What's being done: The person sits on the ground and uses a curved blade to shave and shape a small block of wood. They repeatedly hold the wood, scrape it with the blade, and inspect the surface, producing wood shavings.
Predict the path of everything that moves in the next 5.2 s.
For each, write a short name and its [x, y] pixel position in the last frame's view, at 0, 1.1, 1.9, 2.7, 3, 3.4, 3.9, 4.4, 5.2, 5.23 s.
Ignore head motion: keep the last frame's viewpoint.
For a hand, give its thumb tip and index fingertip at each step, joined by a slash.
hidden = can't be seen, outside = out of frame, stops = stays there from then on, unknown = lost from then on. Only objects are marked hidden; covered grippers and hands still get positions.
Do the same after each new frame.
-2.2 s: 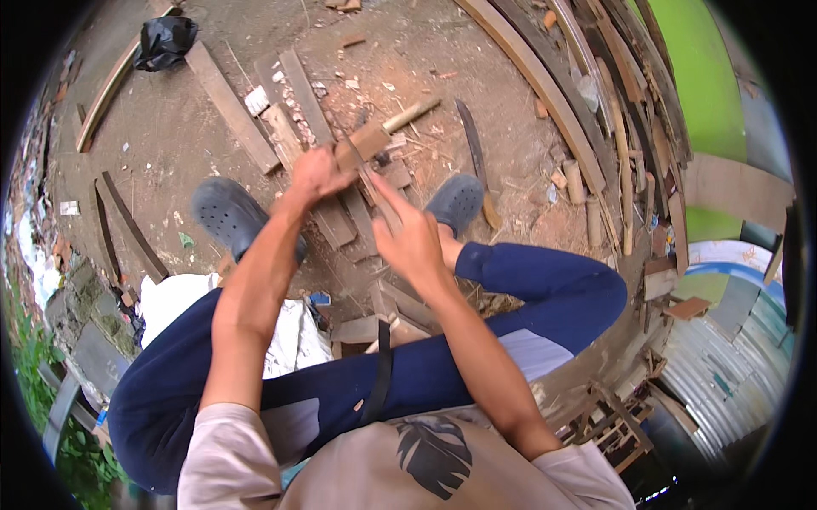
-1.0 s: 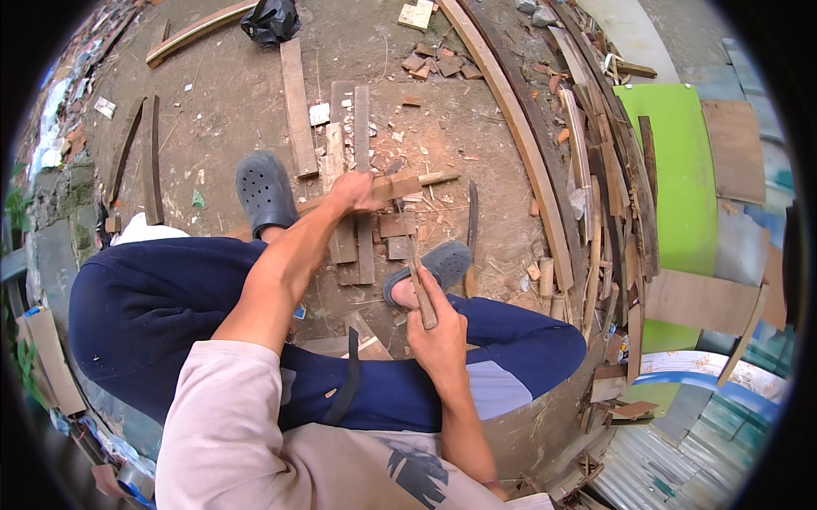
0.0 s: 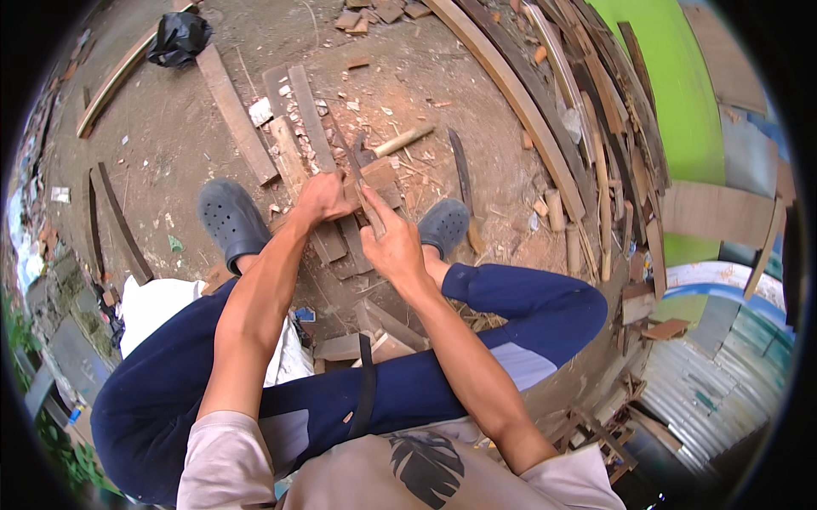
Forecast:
hand saw with wooden handle: [356, 176] [391, 262] [390, 239] [467, 205] [439, 204] [401, 194] [411, 181] [420, 185] [425, 194] [426, 195]
long reddish-brown wooden plank: [304, 213] [295, 214] [300, 210] [287, 213] [290, 207] [287, 219] [294, 213] stops
left hand: [357, 201]/[339, 179] [346, 202]/[330, 175] [352, 200]/[333, 177] [328, 205]/[300, 181] [318, 198]/[293, 176] [328, 213]/[298, 190] [232, 250]/[212, 278] [258, 237]/[211, 240] [266, 239]/[215, 231] [266, 238]/[217, 227]
right hand: [378, 234]/[374, 195] [409, 332]/[406, 283] [409, 297]/[406, 251] [500, 291]/[504, 248] [479, 283]/[480, 238] [450, 259]/[449, 213] [452, 245]/[457, 203] [459, 250]/[462, 210] [461, 258]/[464, 218] [460, 257]/[463, 218]

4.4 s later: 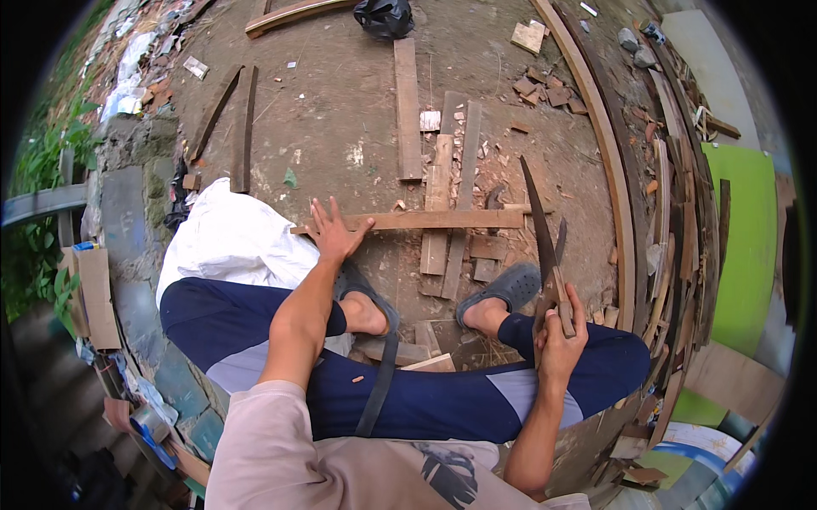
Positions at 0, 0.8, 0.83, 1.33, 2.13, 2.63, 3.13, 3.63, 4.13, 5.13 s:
hand saw with wooden handle: [546, 251] [545, 259] [546, 261] [546, 263] [547, 266] [536, 266] [519, 281] [508, 290] [499, 282] [506, 257]
left hand: [373, 222]/[327, 199] [379, 228]/[337, 193] [380, 227]/[341, 192] [381, 218]/[380, 199] [477, 219]/[457, 180] [476, 222]/[470, 199] [479, 226]/[463, 211] [467, 244]/[459, 221] [464, 242]/[460, 220] [465, 243]/[464, 211]
right hand: [551, 313]/[565, 285] [548, 320]/[563, 292] [548, 319]/[563, 291] [543, 318]/[556, 291] [545, 323]/[557, 297] [538, 327]/[552, 297] [521, 340]/[535, 310] [505, 350]/[523, 318] [494, 308]/[511, 273] [506, 300]/[523, 270]

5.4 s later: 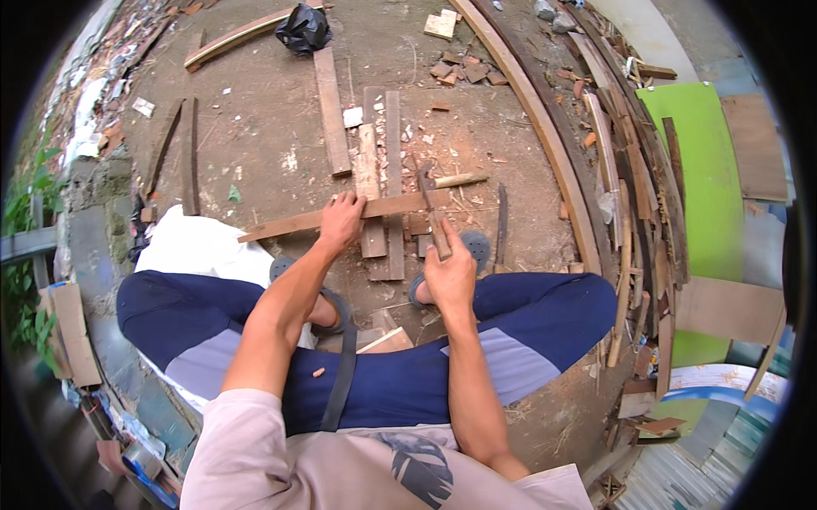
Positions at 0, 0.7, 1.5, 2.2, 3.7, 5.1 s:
hand saw with wooden handle: [430, 212] [438, 210] [439, 221] [431, 239] [468, 255] [439, 228]
long reddish-brown wooden plank: [345, 214] [349, 204] [354, 214] [355, 214] [354, 223] [363, 216]
left hand: [363, 223]/[363, 199] [390, 228]/[371, 189] [420, 221]/[412, 203] [409, 218]/[410, 196] [404, 235]/[409, 202] [411, 228]/[404, 191]
right hand: [431, 248]/[445, 219] [431, 249]/[446, 218] [438, 253]/[451, 221] [423, 278]/[438, 237] [472, 317]/[489, 285] [429, 286]/[446, 242]

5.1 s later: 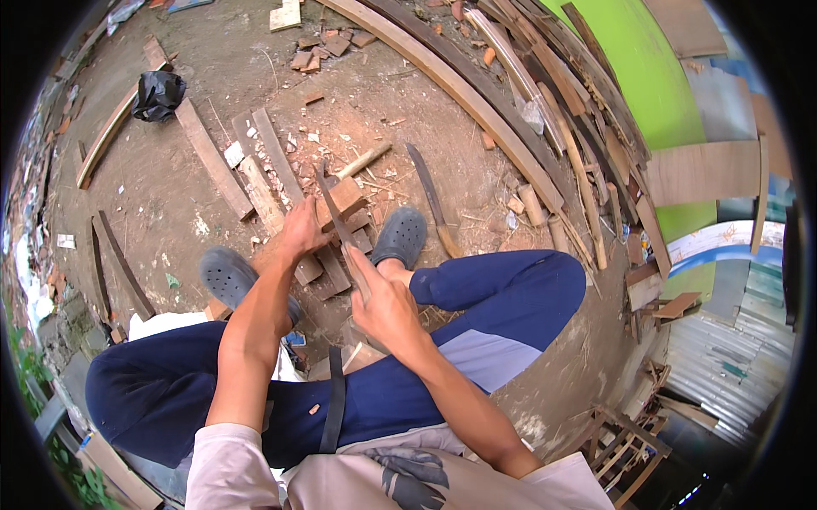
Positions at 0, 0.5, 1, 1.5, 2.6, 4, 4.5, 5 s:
hand saw with wooden handle: [345, 237] [342, 229] [355, 271] [387, 244] [376, 235] [345, 246] [343, 235] [368, 232]
long reddish-brown wooden plank: [285, 245] [282, 244] [279, 247] [286, 251] [279, 229] [280, 239] stops
left hand: [335, 233]/[312, 200] [329, 236]/[311, 202] [326, 234]/[308, 202] [332, 241]/[315, 207] [295, 237]/[283, 201] [322, 196]/[315, 201] [323, 196]/[314, 201] [312, 182]/[307, 193]
right hand: [362, 299]/[358, 248] [360, 293]/[358, 244] [371, 321]/[367, 270] [402, 292]/[405, 254] [395, 288]/[399, 251] [363, 312]/[364, 266] [358, 301]/[361, 250] [376, 283]/[386, 241]

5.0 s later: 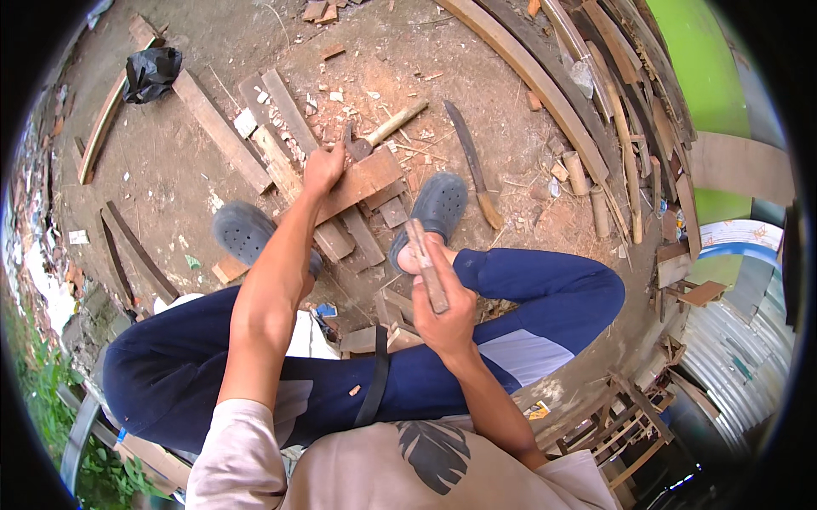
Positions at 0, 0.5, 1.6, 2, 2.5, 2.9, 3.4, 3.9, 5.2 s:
hand saw with wooden handle: [411, 222] [444, 215] [388, 241] [387, 242] [372, 205] [374, 207] [365, 177] [374, 205] [390, 246]
claw hammer with wooden handle: [386, 130] [427, 121] stops
left hand: [339, 146]/[333, 156] [328, 134]/[333, 145] [349, 163]/[334, 169] [348, 164]/[335, 167] [351, 167]/[338, 170] [347, 163]/[338, 179] [349, 160]/[342, 179] [343, 162]/[337, 178] [338, 163]/[332, 176]
right hand: [420, 280]/[432, 235] [451, 275]/[465, 235] [395, 307]/[402, 254] [396, 306]/[401, 250] [388, 270]/[383, 221] [389, 264]/[388, 213] [387, 247]/[383, 198] [397, 278]/[393, 231] [405, 318]/[411, 262]

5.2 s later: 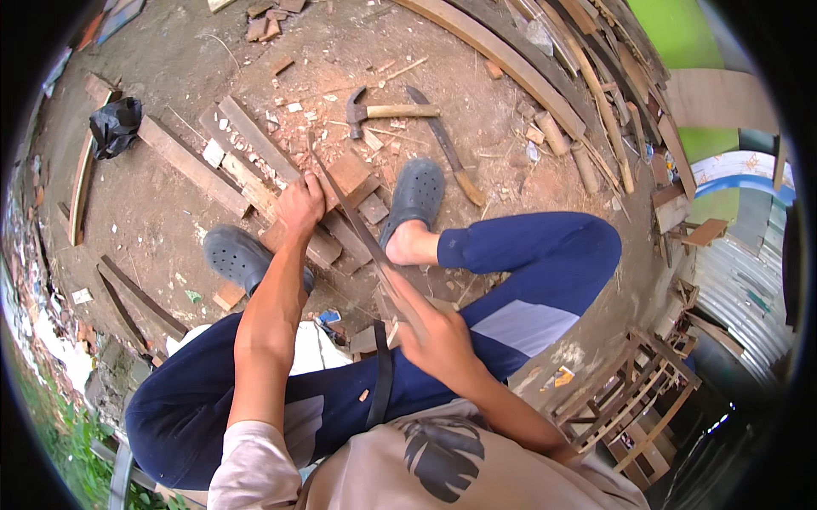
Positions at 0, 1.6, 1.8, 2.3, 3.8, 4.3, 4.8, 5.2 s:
hand saw with wooden handle: [369, 245] [363, 244] [338, 189] [333, 182] [459, 194] [451, 196] [437, 197] [427, 201]
long reddish-brown wooden plank: [292, 227] [291, 229] [294, 220] [294, 224] [288, 223] [300, 241] stops
left hand: [310, 171]/[308, 184] [308, 177]/[308, 191] [310, 174]/[309, 187] [311, 169]/[310, 184] [340, 184]/[304, 175] [352, 202]/[319, 193] [355, 196]/[323, 192] [368, 218]/[330, 197]
right hand: [398, 313]/[392, 257] [381, 289]/[370, 234] [376, 262]/[362, 209] [373, 250]/[361, 205] [492, 276]/[496, 231] [485, 268]/[489, 223] [478, 264]/[479, 218] [470, 266]/[467, 220]

